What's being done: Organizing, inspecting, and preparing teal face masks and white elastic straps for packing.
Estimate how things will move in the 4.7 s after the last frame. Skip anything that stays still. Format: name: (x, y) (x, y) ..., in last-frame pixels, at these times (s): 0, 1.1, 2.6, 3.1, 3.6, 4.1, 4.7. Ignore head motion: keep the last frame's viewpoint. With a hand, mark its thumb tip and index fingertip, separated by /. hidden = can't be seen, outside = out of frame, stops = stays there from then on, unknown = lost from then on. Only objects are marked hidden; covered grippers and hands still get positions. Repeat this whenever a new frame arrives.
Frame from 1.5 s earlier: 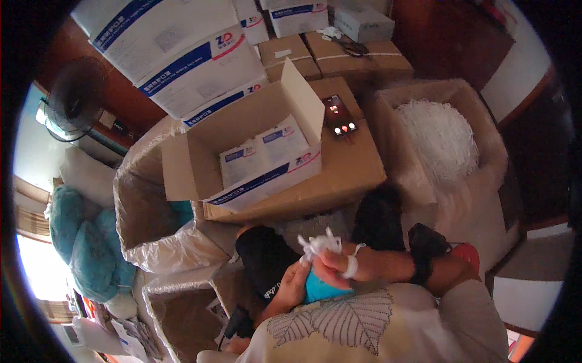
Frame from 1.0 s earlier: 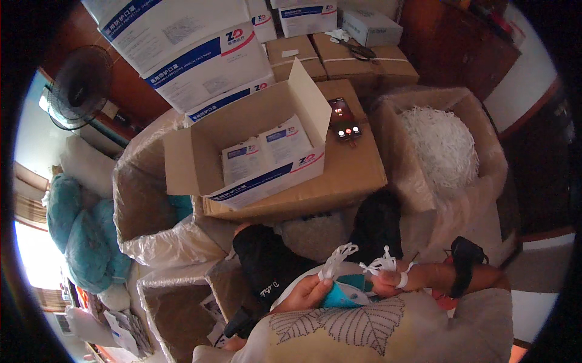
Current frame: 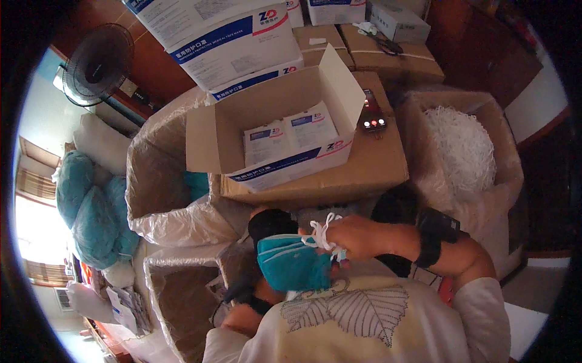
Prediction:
stack of teal face masks: (293, 263) (345, 279) hidden hidden hidden hidden hidden
bundle of white elastic straps: (326, 234) (371, 236) hidden hidden hidden hidden hidden
open white and blue mask carton: (280, 128) (280, 128) (280, 128) (284, 133) (286, 138) (281, 133) (278, 130)
bunch of white mask packets: (312, 125) (312, 125) (312, 125) (312, 125) (321, 143) (290, 135) (295, 184)
left hand: (294, 235)/(308, 235) (337, 274)/(340, 277) (188, 200)/(191, 193) (281, 194)/(278, 189) (290, 212)/(288, 205) (281, 185)/(278, 180) (311, 228)/(314, 198)
right hand: (335, 258)/(321, 243) (362, 248)/(355, 252) (485, 129)/(485, 128) (299, 125)/(302, 118) (303, 130)/(300, 110) (300, 114)/(299, 97) (336, 237)/(344, 207)

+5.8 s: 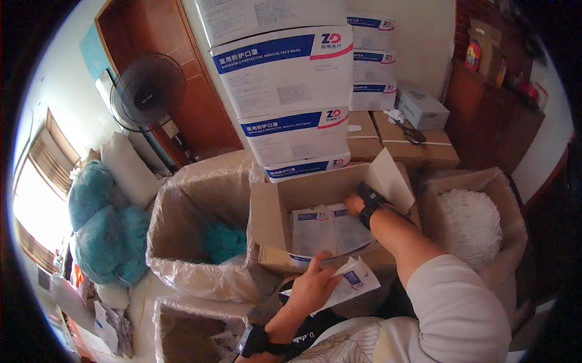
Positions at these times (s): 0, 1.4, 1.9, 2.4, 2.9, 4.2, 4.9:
bunch of white mask packets: (344, 283) (352, 283) (340, 322) (337, 321) (334, 329) (316, 327) (309, 310)
stack of teal face masks with white straps: hidden hidden hidden hidden hidden (319, 307) (312, 296)
left hand: (337, 279)/(336, 271) (345, 276)/(343, 256) (345, 298)/(344, 286) (347, 306)/(345, 301) (348, 303)/(341, 305) (291, 301)/(293, 306) (266, 288)/(272, 285)
right hand: (347, 208)/(348, 203) (368, 271)/(372, 257) (362, 291)/(366, 285) (362, 308)/(370, 297) (356, 309)/(364, 299) (397, 324)/(410, 318) (367, 300)/(365, 293)

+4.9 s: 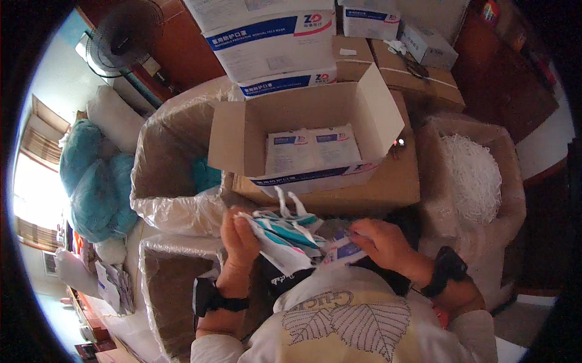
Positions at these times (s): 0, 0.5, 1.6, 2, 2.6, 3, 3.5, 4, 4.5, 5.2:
bunch of white mask packets: (284, 247) (252, 250) (280, 256) (282, 260) (286, 264) (277, 250) (299, 295) (272, 312) hidden hidden
stack of teal face masks with white straps: (289, 230) (260, 229) (392, 180) (334, 288) (334, 279) (390, 192) (426, 200) (416, 195) (373, 221) (425, 200)
left hand: (235, 216)/(243, 214) (214, 209)/(223, 209) (257, 228)/(258, 226) (278, 235)/(278, 230) (290, 234)/(288, 228) (243, 225)/(246, 225) (292, 282)/(291, 279) (251, 292)/(251, 294) (217, 253)/(207, 230) (323, 217)/(323, 206)
right hand: (354, 243)/(353, 234) (292, 266)/(295, 267) (420, 162)/(404, 154) (312, 253)/(310, 245) (323, 240)/(322, 239) (401, 192)/(392, 186) (413, 210)/(403, 203) (405, 208)/(394, 202) (392, 189)/(382, 191) (455, 197)/(440, 187)

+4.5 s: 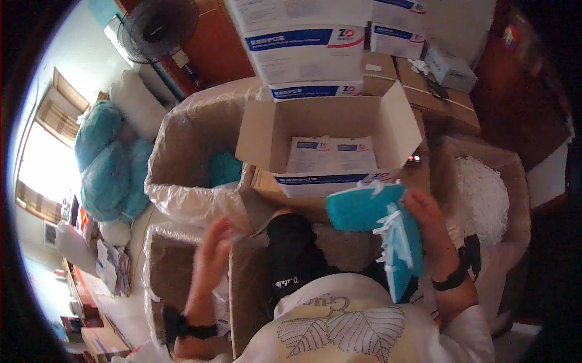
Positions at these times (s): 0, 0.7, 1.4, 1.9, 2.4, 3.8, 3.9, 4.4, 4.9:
stack of teal face masks with white straps: (387, 227) (435, 212) (367, 235) (355, 241) (349, 251) (378, 196) (385, 189) (453, 142) (433, 124)
left hand: (231, 243)/(224, 220) (341, 218)/(341, 209) (363, 231)/(361, 215) (345, 240)/(351, 222) (344, 237)/(346, 196) (346, 203)/(334, 164) (344, 202)/(344, 171) (348, 235)/(351, 217) (390, 223)/(395, 216)
right hand: (407, 198)/(398, 200) (463, 213)/(450, 202) (397, 232)/(399, 220) (394, 242)/(391, 234) (365, 235)/(367, 206) (394, 209)/(389, 187) (407, 202)/(400, 177) (472, 159)/(450, 139) (464, 144)/(450, 122)

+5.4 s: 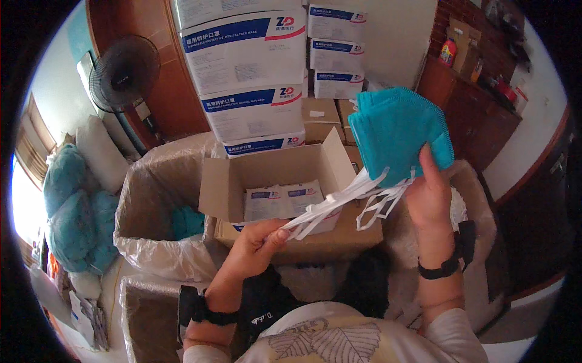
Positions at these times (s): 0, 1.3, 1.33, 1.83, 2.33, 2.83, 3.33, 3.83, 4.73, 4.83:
stack of teal face masks with white straps: (400, 134) (380, 145) (379, 146) (366, 156) (403, 134) (370, 156) (356, 142) (364, 160) (364, 151) (365, 152)
left hand: (281, 231)/(286, 232) (346, 273)/(355, 267) (345, 272)/(355, 268) (346, 244)/(355, 235) (323, 264)/(332, 263) (306, 253)/(310, 257) (359, 241)/(361, 211) (337, 262)/(334, 263) (370, 253)/(372, 234) (358, 255)/(360, 245)
right hand: (426, 148)/(415, 129) (409, 158)/(395, 149) (409, 158)/(393, 149) (393, 166)/(380, 155) (426, 151)/(409, 136) (402, 164)/(386, 144) (394, 150)/(375, 133) (408, 167)/(391, 142) (397, 156)/(382, 136) (396, 156)/(383, 140)

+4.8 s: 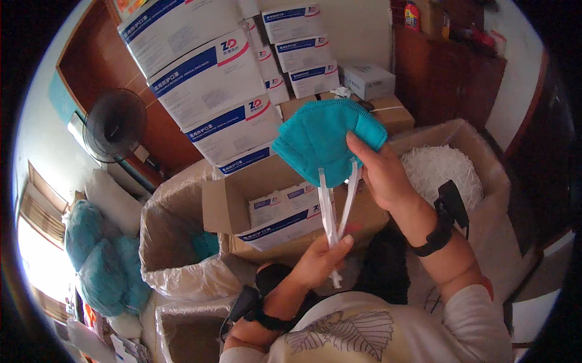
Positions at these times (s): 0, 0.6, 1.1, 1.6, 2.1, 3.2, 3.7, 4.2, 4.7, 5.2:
stack of teal face masks with white straps: (327, 141) (297, 226) (271, 262) (272, 251) (273, 247) (322, 287) (303, 279) (293, 240) (291, 243) (276, 251)
left hand: (349, 239)/(354, 230) (299, 243)/(315, 233) (274, 244)/(292, 251) (263, 248)/(275, 251) (264, 246)/(279, 247) (334, 320)/(334, 317) (289, 274)/(296, 276) (271, 241)/(284, 239) (278, 244)/(289, 245) (296, 250)/(295, 246)
right hand: (352, 136)/(340, 124) (316, 223)/(312, 225) (299, 256)/(297, 266) (295, 265)/(297, 259) (295, 272)/(300, 275) (360, 309)/(363, 308) (381, 261)/(387, 269) (295, 269)/(298, 278) (296, 273)/(299, 283) (301, 274)/(301, 281)

